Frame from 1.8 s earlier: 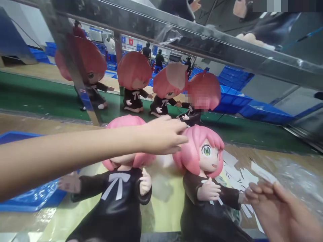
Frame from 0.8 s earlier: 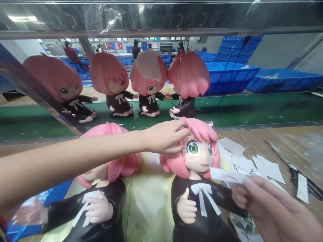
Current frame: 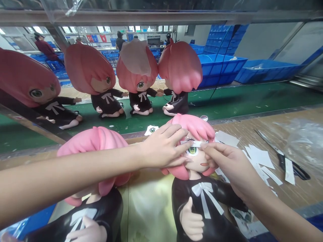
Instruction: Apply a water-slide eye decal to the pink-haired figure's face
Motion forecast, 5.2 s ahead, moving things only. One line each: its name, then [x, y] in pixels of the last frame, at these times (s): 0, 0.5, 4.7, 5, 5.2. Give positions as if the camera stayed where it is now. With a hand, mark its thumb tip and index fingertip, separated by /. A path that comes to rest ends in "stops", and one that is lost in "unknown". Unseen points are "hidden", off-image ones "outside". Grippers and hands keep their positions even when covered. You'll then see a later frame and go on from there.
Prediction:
pink-haired figure in black dress: [195, 177] [195, 177] [200, 202] [205, 208] [207, 209]

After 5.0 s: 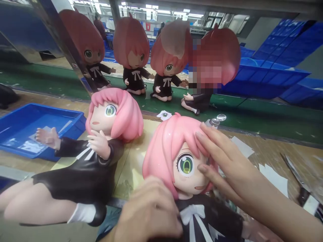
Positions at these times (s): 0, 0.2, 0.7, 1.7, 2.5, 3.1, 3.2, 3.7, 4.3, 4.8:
pink-haired figure in black dress: [188, 199] [190, 200] [193, 203] [197, 207] [197, 208] [197, 207] [197, 207] [202, 208] [209, 206] [208, 205]
left hand: [169, 216]/[181, 212] [174, 170]/[182, 157] [178, 165]/[185, 148] [180, 167]/[183, 151] [184, 170]/[187, 152] [187, 169]/[187, 152] [186, 169]/[187, 151] [180, 168]/[184, 152] [180, 163]/[185, 149] [183, 164]/[186, 148]
right hand: [205, 168]/[202, 137] [198, 164]/[194, 135] [196, 169]/[194, 135] [205, 179]/[193, 156] [209, 179]/[198, 160] [208, 174]/[200, 157] [209, 167]/[199, 150] [198, 154]/[190, 142] [200, 147]/[200, 153] [198, 150]/[197, 153]

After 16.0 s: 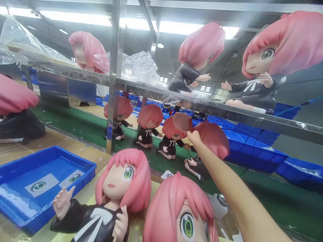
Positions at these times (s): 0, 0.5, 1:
white wiping cloth: [182, 122] [199, 142] hidden

